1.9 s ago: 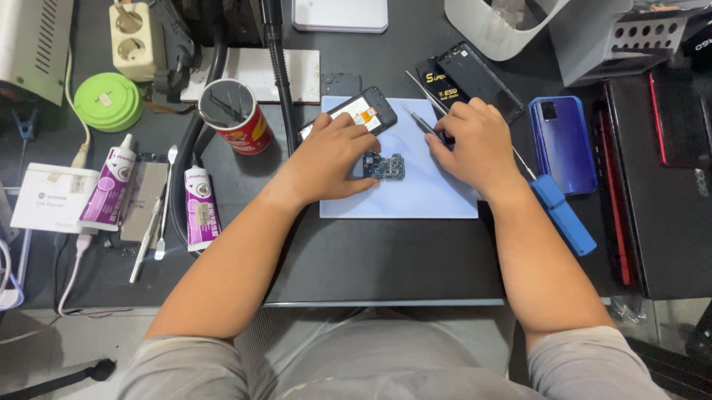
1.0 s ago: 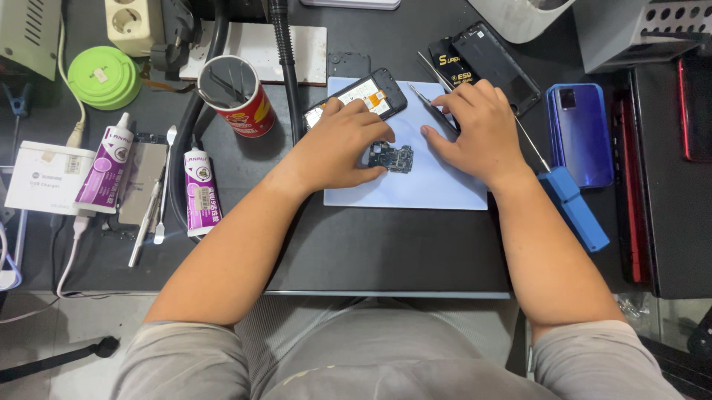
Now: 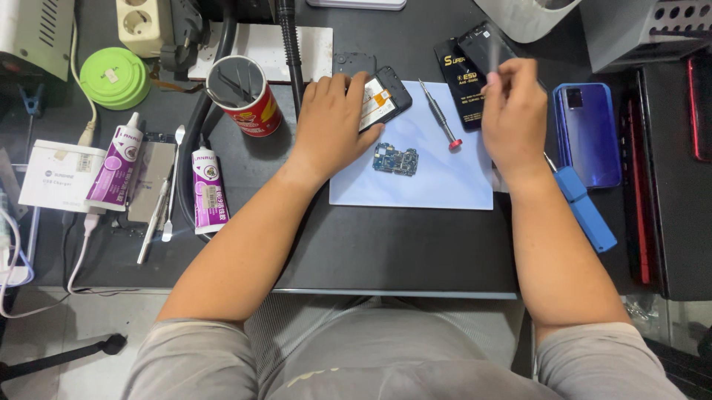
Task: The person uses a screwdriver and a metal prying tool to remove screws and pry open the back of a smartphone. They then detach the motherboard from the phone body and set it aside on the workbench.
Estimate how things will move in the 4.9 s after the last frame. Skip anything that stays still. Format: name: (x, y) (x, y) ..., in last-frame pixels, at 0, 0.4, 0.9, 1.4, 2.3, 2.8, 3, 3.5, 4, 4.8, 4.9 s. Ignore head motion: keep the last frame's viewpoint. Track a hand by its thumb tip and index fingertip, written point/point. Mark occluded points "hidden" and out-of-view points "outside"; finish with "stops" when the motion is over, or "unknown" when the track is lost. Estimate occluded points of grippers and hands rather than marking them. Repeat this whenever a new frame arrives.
opened smartphone body with orange flex cable: (365, 104) (376, 103) (378, 99) (372, 135) (377, 138) (378, 142) (379, 147) (382, 148) (384, 156) (374, 190) (382, 181)
long metal tweezers: (494, 64) (535, 68) (530, 72) (518, 77) (524, 94) (526, 88) (522, 93) (517, 127) (529, 137) (460, 116) (467, 108)
left hand: (384, 126)/(369, 66) (389, 129)/(373, 62) (392, 118)/(374, 56) (400, 128)/(384, 81) (396, 115)/(389, 80) (398, 122)/(395, 88) (402, 127)/(398, 96) (403, 134)/(400, 98) (403, 142)/(401, 102) (403, 190)/(396, 173) (405, 159)/(394, 154)
right hand: (488, 66)/(499, 63) (488, 72)/(517, 38) (501, 70)/(515, 51) (481, 81)/(494, 56) (494, 76)/(501, 48) (484, 81)/(498, 68) (479, 88)/(493, 76) (458, 121)/(469, 112) (470, 122)/(485, 116) (427, 147)/(424, 143) (435, 135)/(431, 131)

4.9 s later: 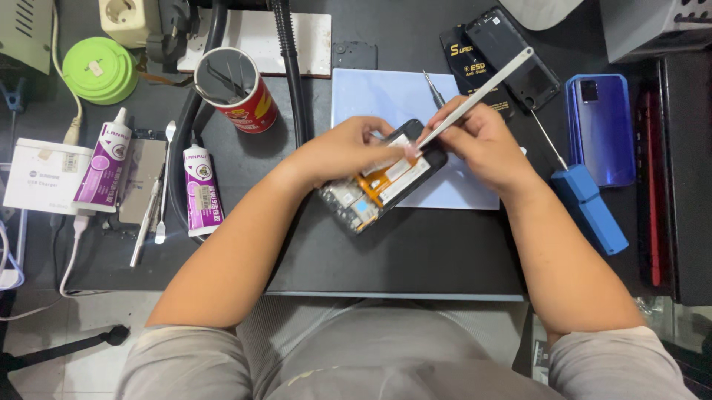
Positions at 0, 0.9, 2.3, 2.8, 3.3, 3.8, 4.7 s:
opened smartphone body with orange flex cable: (383, 177) (359, 78) (359, 79) (351, 75) stops
long metal tweezers: (473, 100) (484, 113) (512, 126) (520, 155) (511, 170) (506, 169) (504, 114)
left hand: (406, 154)/(395, 148) (381, 105)/(364, 62) (384, 106)/(357, 56) (376, 95)/(345, 48) (377, 97)/(343, 48) (380, 99)/(348, 51) (379, 100)/(350, 51)
right hand: (438, 128)/(434, 124) (454, 123)/(448, 118) (453, 129)/(457, 119) (457, 138)/(464, 127) (448, 141)/(456, 130) (444, 142)/(452, 135) (457, 120)/(455, 115)

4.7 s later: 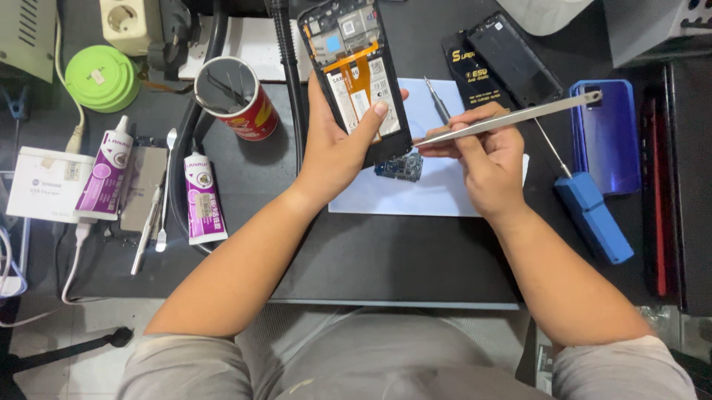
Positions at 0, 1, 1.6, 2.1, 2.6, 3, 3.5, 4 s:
opened smartphone body with orange flex cable: (356, 82) (356, 81) (360, 87) (364, 89) (366, 92) (366, 94) (375, 102) (376, 102)
long metal tweezers: (507, 120) (516, 171) (509, 126) (486, 119) (485, 117) (526, 95) (442, 180) (441, 183)
left hand: (381, 106)/(352, 57) (384, 110)/(346, 59) (384, 111)/(352, 61) (388, 108)/(357, 61) (390, 107)/(363, 69) (385, 102)/(363, 71) (390, 102)/(373, 69) (380, 91)/(378, 76)
right hand: (460, 126)/(458, 121) (452, 150)/(459, 142) (466, 131)/(464, 126) (461, 125)/(454, 122) (458, 124)/(452, 122) (485, 119)/(480, 117) (411, 174)/(414, 150) (414, 170)/(416, 153)

